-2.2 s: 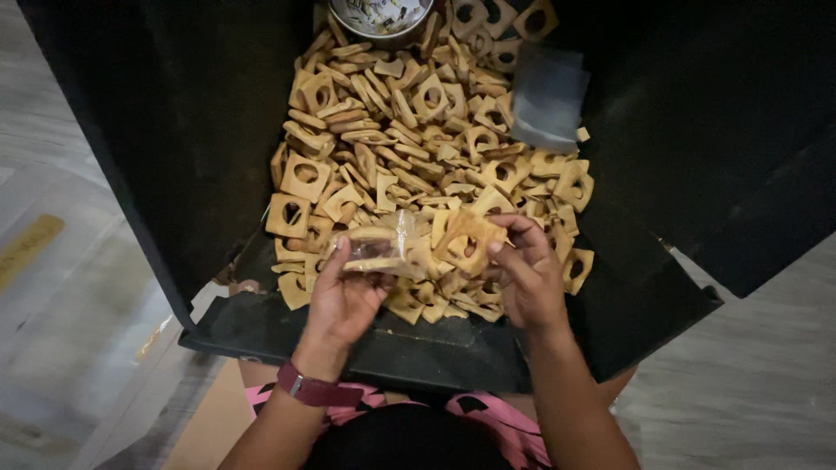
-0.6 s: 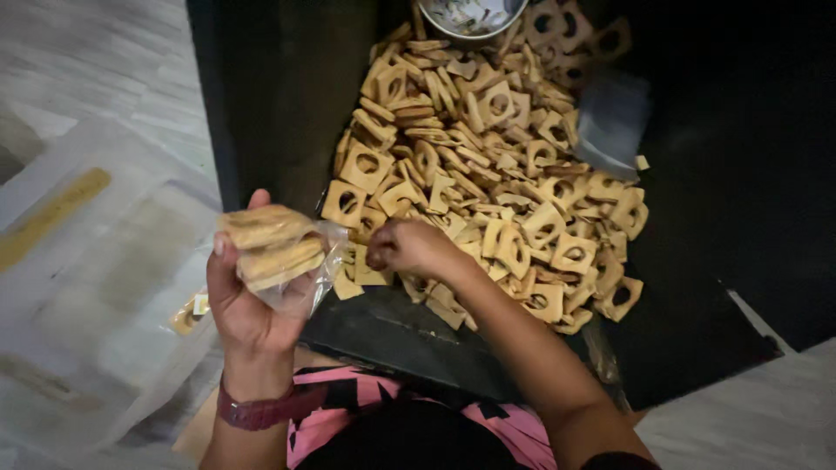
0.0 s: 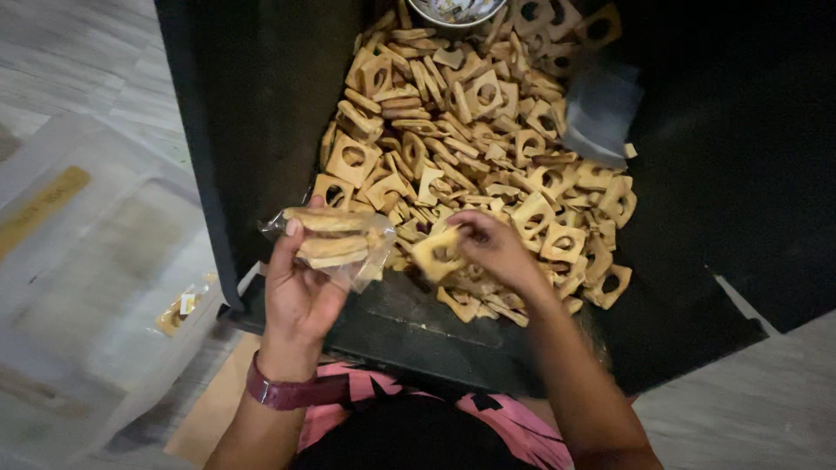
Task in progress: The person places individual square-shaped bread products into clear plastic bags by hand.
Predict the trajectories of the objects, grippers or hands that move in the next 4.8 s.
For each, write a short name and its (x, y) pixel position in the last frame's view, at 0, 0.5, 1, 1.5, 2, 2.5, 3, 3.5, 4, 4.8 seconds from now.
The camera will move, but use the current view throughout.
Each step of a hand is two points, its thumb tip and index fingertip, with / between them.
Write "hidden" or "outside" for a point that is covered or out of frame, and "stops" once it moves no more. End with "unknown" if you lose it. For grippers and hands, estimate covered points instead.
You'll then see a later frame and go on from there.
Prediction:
clear plastic bag of biscuits: (332, 239) (360, 245) (372, 247) (396, 257) (413, 269) (420, 285) (417, 289) (437, 318) (420, 276) (410, 258)
square biscuit with a hole: (440, 253) (456, 271) (494, 246) (457, 262) (448, 286) hidden hidden hidden hidden hidden
left hand: (293, 224)/(320, 202) (328, 232)/(351, 210) (340, 234)/(361, 212) (372, 247)/(383, 220) (385, 252)/(383, 219) (398, 267)/(407, 238) (419, 286)/(408, 236) (443, 315)/(445, 258) (399, 261)/(421, 256) (402, 253)/(403, 226)
right hand: (457, 243)/(449, 226) (472, 273)/(460, 263) (504, 265)/(502, 243) (484, 276)/(484, 252) (480, 298)/(476, 285) (463, 303)/(462, 282) (449, 324)/(457, 296) (452, 349)/(446, 273) (467, 286)/(466, 278) (446, 257)/(444, 246)

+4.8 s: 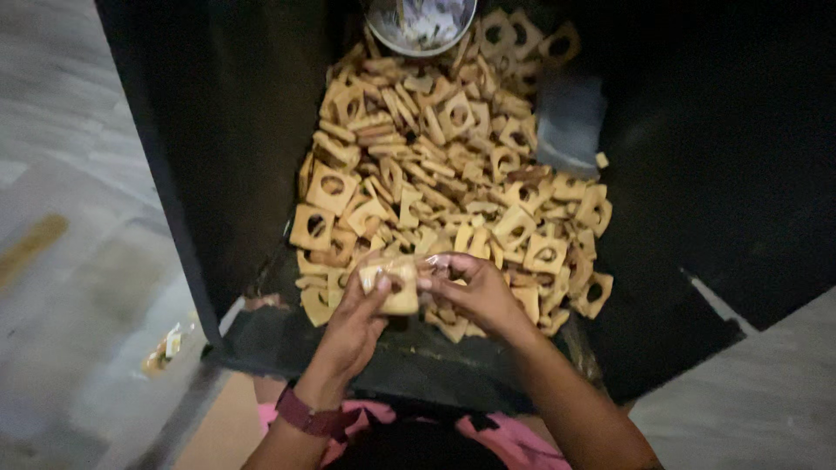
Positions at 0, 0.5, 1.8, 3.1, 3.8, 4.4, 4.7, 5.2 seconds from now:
clear plastic bag of biscuits: (395, 283) (365, 239) (379, 244) (290, 281) (153, 307) stops
clear plastic bag: hidden hidden hidden hidden (576, 137) (474, 347) (460, 356) (427, 390)
small paper label: hidden hidden (451, 152) (316, 301) hidden hidden hidden hidden
left hand: (383, 279)/(384, 253) (348, 242)/(333, 223) (357, 233)/(346, 213) (301, 317)/(275, 280) (92, 307)/outside (467, 350)/(477, 333) (464, 344)/(458, 353) (461, 354)/(460, 363)
right hand: (426, 280)/(425, 269) (408, 135)/(411, 141) (471, 149)/(467, 144) (556, 179)/(548, 190) (596, 141)/(604, 141) (486, 348)/(481, 341) (475, 335)/(471, 342) (447, 403)/(402, 403)

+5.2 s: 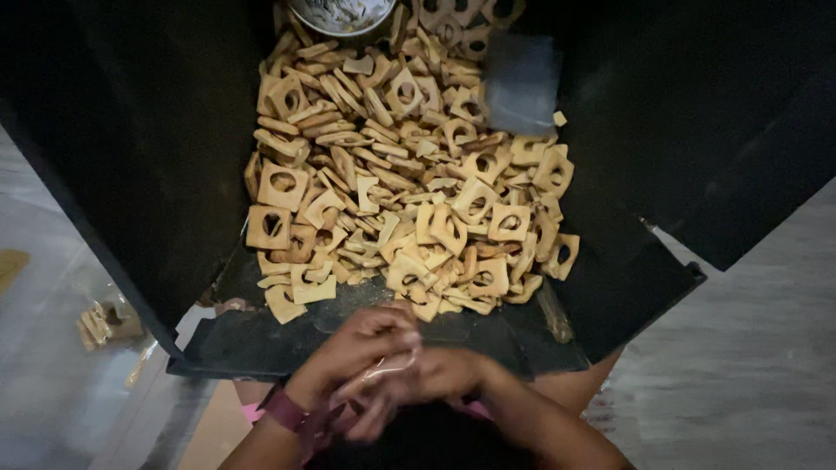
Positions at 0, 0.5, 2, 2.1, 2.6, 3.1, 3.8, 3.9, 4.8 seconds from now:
clear plastic bag: (379, 379) (376, 312) (258, 285) (256, 285) (247, 293) (248, 305) (241, 301) stops
square biscuit with a hole: hidden hidden hidden hidden hidden (322, 220) (324, 221) (317, 227) (346, 209)
left hand: (414, 339)/(414, 347) (376, 301)/(373, 265) (257, 276)/(251, 248) (258, 276)/(250, 250) (242, 290)/(237, 259) (239, 293)/(238, 265) (229, 296)/(229, 269) (227, 297)/(225, 269) (216, 291)/(226, 268)
right hand: (397, 391)/(354, 395) (383, 365)/(362, 334) (439, 202)/(440, 164) (429, 199)/(426, 180) (377, 240)/(404, 234) (319, 216)/(336, 213) (325, 220)/(335, 214) (315, 226)/(327, 212) (355, 205)/(357, 192)

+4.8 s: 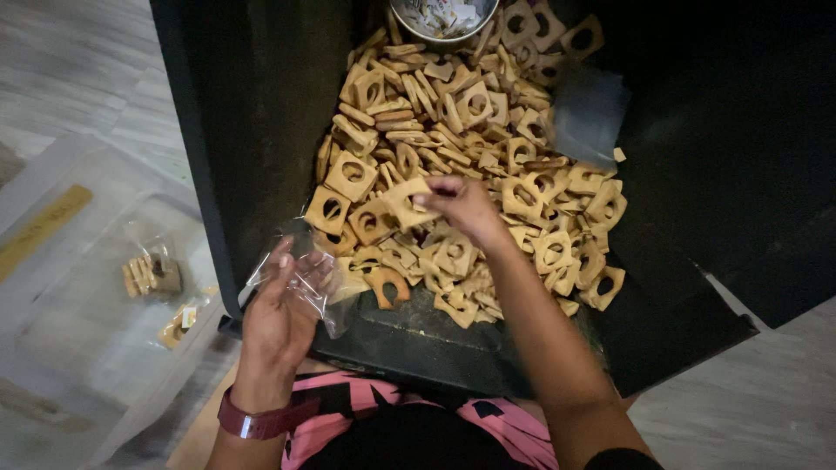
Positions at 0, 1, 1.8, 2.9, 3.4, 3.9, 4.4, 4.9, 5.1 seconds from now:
clear plastic bag: (300, 272) (319, 255) (349, 245) (372, 246) (390, 238) (393, 238) (392, 241) (387, 254) (404, 254)
square biscuit with a hole: (410, 202) (393, 224) (400, 270) (395, 266) (408, 254) (404, 256) (401, 241) (377, 245) (390, 233)
square biscuit with a hole: (372, 221) (391, 231) (395, 277) (387, 274) (399, 263) hidden hidden hidden hidden
left hand: (285, 260)/(293, 240) (292, 240)/(307, 228) (354, 258)/(343, 217) (384, 253)/(407, 247) (410, 287)/(372, 248) (391, 267)/(385, 258) (405, 279)/(407, 269) (427, 305)/(434, 290) (428, 325)/(430, 312)
right hand: (421, 199)/(422, 187) (397, 220)/(400, 196) (416, 274)/(415, 239) (412, 295)/(411, 270) (422, 286)/(426, 258) (418, 288)/(421, 263) (414, 269)/(419, 251) (392, 269)/(390, 252) (400, 266)/(407, 243)

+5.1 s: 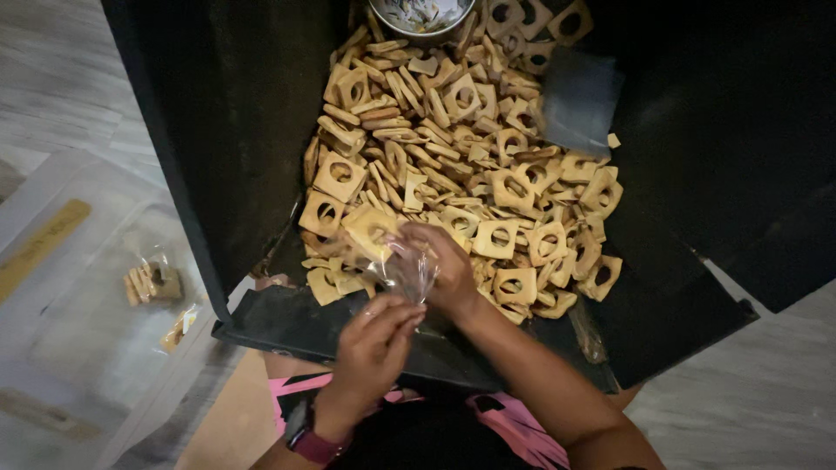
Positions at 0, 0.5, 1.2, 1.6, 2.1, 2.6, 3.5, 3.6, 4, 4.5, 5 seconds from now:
clear plastic bag: (389, 252) (393, 290) (405, 278) (402, 271) (338, 247) (327, 259) (356, 251) stops
square biscuit with a hole: (374, 231) (382, 285) (395, 266) (381, 264) (317, 244) (310, 244) (334, 238) (334, 239) (336, 240) stops
square biscuit with a hole: hidden (378, 299) (392, 292) (387, 288) (334, 267) (323, 272) (346, 267) (345, 269) (345, 269) (346, 270) (352, 273)
square biscuit with a hole: hidden hidden hidden hidden hidden hidden (388, 237) (385, 249) (395, 248) (393, 246) (405, 246)
left hand: (415, 322)/(417, 310) (331, 255)/(358, 222) (379, 266)/(392, 239) (369, 279)/(376, 242) (298, 261)/(315, 229) (284, 261)/(306, 229) (309, 254)/(329, 225) (310, 254)/(328, 225) (314, 254)/(330, 225) (319, 253)/(336, 226) (325, 260)/(328, 226)
right hand: (387, 264)/(393, 240) (404, 302)/(394, 286) (418, 278)/(422, 260) (426, 259)/(422, 248) (441, 186)/(446, 166) (393, 200)/(395, 185) (417, 241)/(417, 224) (412, 250)/(412, 235) (418, 249)/(416, 217) (424, 249)/(428, 221) (427, 253)/(432, 225)

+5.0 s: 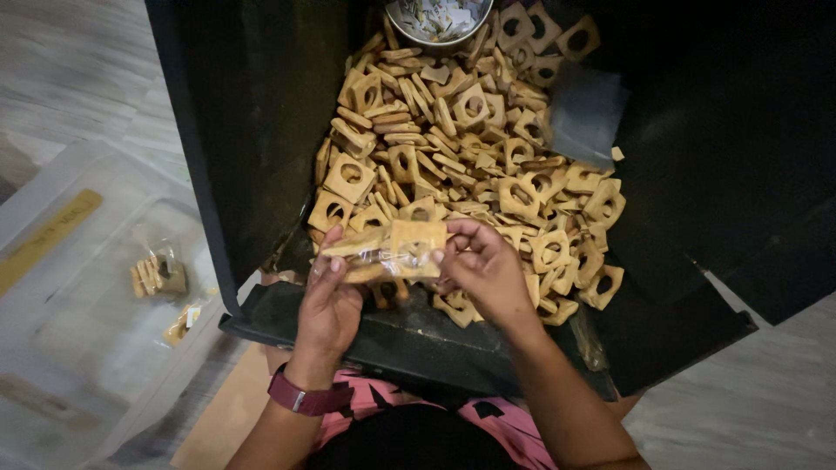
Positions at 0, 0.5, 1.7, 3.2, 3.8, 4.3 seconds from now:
clear plastic bag: (368, 255) (371, 259) (360, 276) (354, 260) stops
square biscuit with a hole: (363, 273) (362, 276) (360, 289) (344, 274) stops
square biscuit with a hole: (417, 248) (406, 260) (361, 278) (345, 264) stops
square biscuit with a hole: hidden hidden hidden (443, 273) (439, 274) (416, 247)
left hand: (338, 259)/(341, 227) (338, 258)/(348, 231) (331, 267)/(354, 244) (314, 255)/(339, 233) (315, 255)/(339, 233) (315, 256)/(332, 233)
right hand: (438, 255)/(443, 229) (433, 269)/(437, 258) (386, 183)/(387, 163) (446, 236)/(445, 211) (441, 265)/(433, 227) (443, 248)/(437, 231)

